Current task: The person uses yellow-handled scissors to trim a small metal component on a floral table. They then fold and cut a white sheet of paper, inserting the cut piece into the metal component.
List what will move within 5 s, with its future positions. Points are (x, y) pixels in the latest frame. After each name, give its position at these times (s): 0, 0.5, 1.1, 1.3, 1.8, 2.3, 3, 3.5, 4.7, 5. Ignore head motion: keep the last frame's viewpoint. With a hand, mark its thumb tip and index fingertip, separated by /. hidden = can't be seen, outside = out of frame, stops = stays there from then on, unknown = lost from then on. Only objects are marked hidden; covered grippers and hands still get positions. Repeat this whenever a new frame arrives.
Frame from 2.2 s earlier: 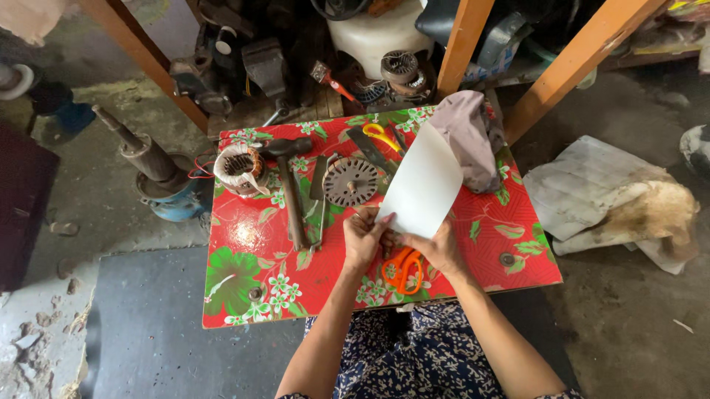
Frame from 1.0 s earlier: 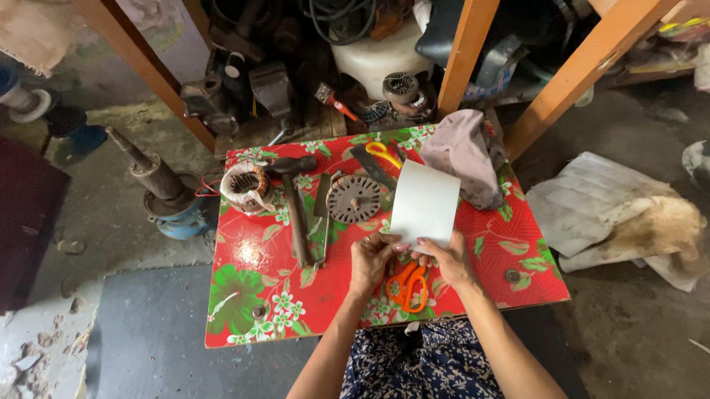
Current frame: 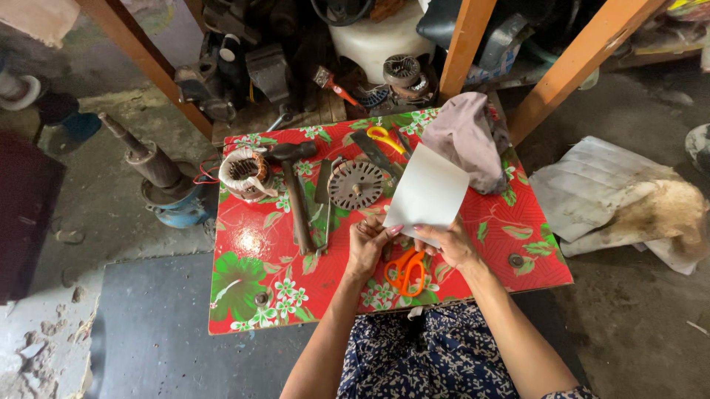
white paper sheet: (427, 193) (425, 191) (418, 177) (411, 186) (419, 176) (411, 184) (415, 170) (411, 187) (424, 192) (430, 198)
left hand: (399, 226)/(399, 222) (397, 223)/(393, 222) (391, 214)/(388, 218) (389, 211)/(387, 214) (393, 209)/(390, 214) (405, 223)/(399, 209) (395, 209)/(390, 207) (398, 226)/(397, 219) (423, 236)/(420, 226) (383, 182)/(391, 188)
right hand: (418, 227)/(416, 224) (416, 229)/(414, 227) (428, 228)/(452, 197) (415, 237)/(428, 213) (422, 217)/(431, 224) (420, 218)/(427, 225) (415, 223)/(422, 228) (420, 226)/(425, 230) (443, 223)/(454, 192) (467, 225)/(459, 218)

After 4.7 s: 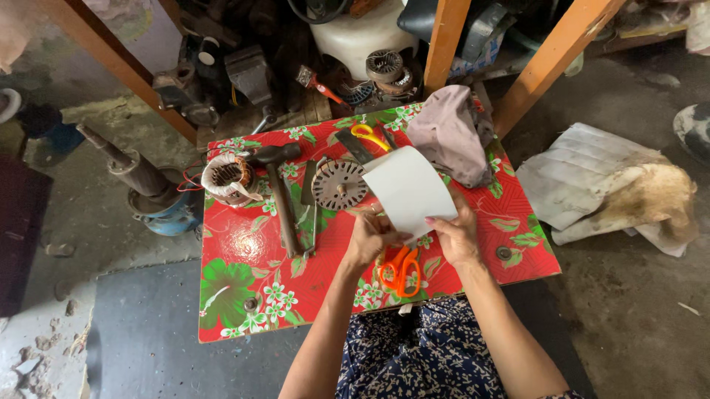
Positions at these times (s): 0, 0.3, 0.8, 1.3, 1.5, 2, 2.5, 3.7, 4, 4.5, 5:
white paper sheet: (409, 192) (416, 197) (420, 188) (404, 199) (423, 191) (426, 183) (427, 185) (422, 181) (434, 188) (423, 198) (420, 197)
orange-handled scissors: (401, 270) (401, 270) (401, 270) (401, 270) (401, 270) (401, 270) (401, 270) (420, 289) stops
left hand: (411, 235)/(407, 225) (366, 184)/(376, 189) (402, 206)/(387, 188) (365, 198)/(347, 189) (368, 216)/(368, 211) (388, 222)/(391, 215) (391, 224)/(389, 206) (379, 214)/(379, 217) (380, 216)/(380, 218) (368, 242)/(374, 221) (365, 241)/(372, 233)
right hand: (430, 221)/(440, 190) (455, 222)/(447, 215) (484, 207)/(455, 192) (443, 216)/(444, 203) (463, 194)/(467, 181) (406, 215)/(406, 208) (405, 216)/(406, 211) (407, 232)/(413, 230) (400, 220)/(398, 216) (402, 232)/(395, 230) (398, 234)/(394, 232)

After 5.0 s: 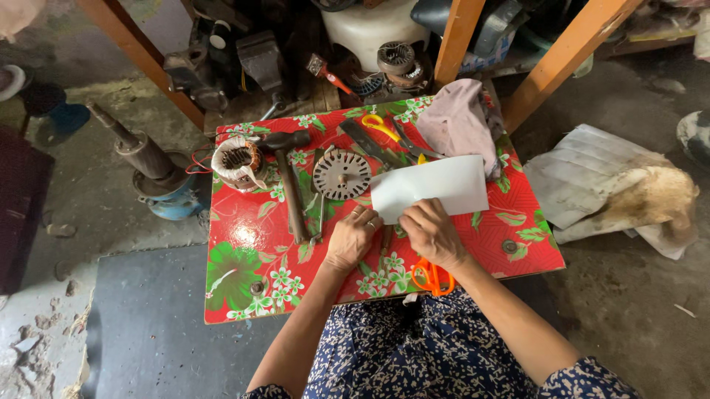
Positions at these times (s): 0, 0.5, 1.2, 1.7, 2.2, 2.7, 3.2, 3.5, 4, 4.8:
white paper sheet: (430, 187) (429, 189) (423, 187) (429, 185) (430, 188) (427, 188) (428, 192) (430, 200) (442, 198) (436, 182)
left hand: (372, 230)/(379, 222) (373, 229)/(381, 219) (373, 224)/(383, 218) (384, 227)/(390, 221) (387, 222)/(383, 217) (380, 221)/(382, 217) (380, 220)/(381, 216) (384, 224)/(382, 217) (385, 219)/(381, 208) (387, 210)/(380, 211)
right hand: (407, 223)/(404, 221) (407, 223)/(402, 217) (407, 221)/(406, 219) (421, 210)/(417, 214) (410, 219)/(406, 219) (402, 228)/(385, 162) (400, 224)/(394, 197) (405, 225)/(403, 218) (416, 220)/(421, 217) (412, 208)/(419, 209)

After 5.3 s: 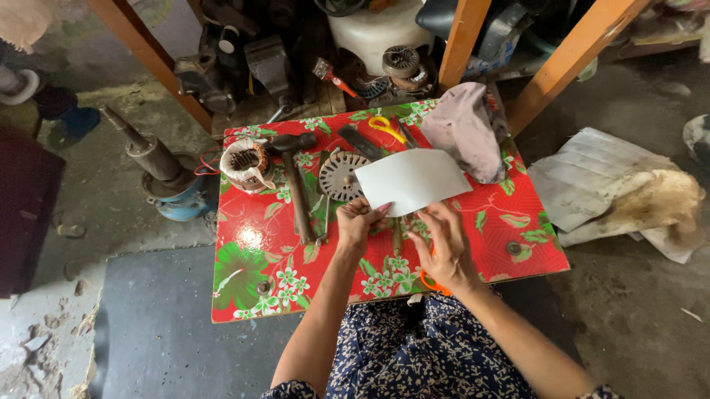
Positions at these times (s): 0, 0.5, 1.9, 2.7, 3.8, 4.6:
white paper sheet: (413, 181) (422, 187) (419, 183) (427, 173) (423, 171) (414, 181)
left hand: (382, 208)/(378, 206) (391, 213)/(389, 208) (398, 222)/(395, 227) (392, 225)/(396, 231) (394, 213)/(393, 217) (398, 221)/(397, 225)
right hand: (411, 232)/(421, 210) (403, 222)/(408, 212) (401, 219)/(401, 217) (402, 217)/(403, 218) (407, 211)/(407, 211) (409, 217)/(409, 211)

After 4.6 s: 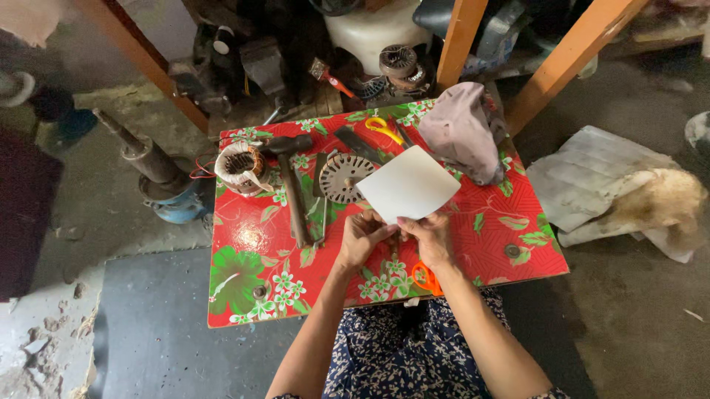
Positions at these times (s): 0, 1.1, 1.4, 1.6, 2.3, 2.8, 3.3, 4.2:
white paper sheet: (408, 185) (444, 184) (431, 179) (435, 178) (415, 180) (409, 173) stops
slotted metal rotor disc with shaft: (346, 178) (372, 201) (372, 198) (372, 196) (370, 204) stops
left hand: (392, 226)/(391, 230) (379, 210)/(368, 200) (373, 216)/(365, 190) stops
right hand: (403, 222)/(404, 216) (413, 213)/(413, 207) (396, 199)/(398, 197) (392, 192)/(401, 189) (378, 195)/(387, 187) (374, 196)/(379, 189) stops

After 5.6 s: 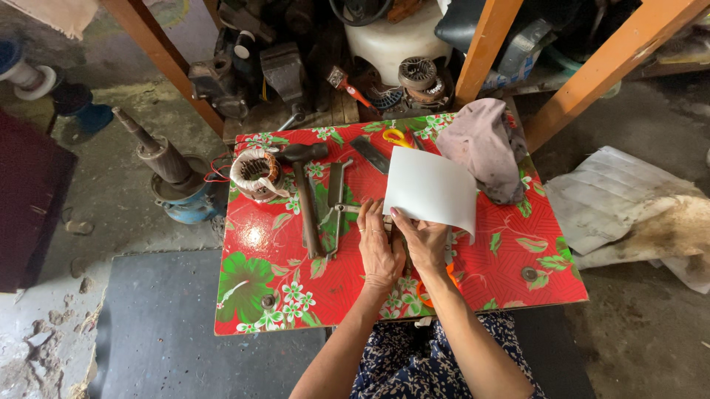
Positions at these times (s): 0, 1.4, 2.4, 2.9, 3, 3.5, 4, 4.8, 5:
left hand: (395, 231)/(385, 201) (397, 232)/(383, 201) (396, 233)/(384, 200) (395, 233)/(371, 199) (396, 233)/(365, 200) (395, 232)/(364, 199) (396, 234)/(375, 199) stops
right hand: (394, 213)/(401, 206) (402, 214)/(406, 204) (401, 217)/(409, 204) stops

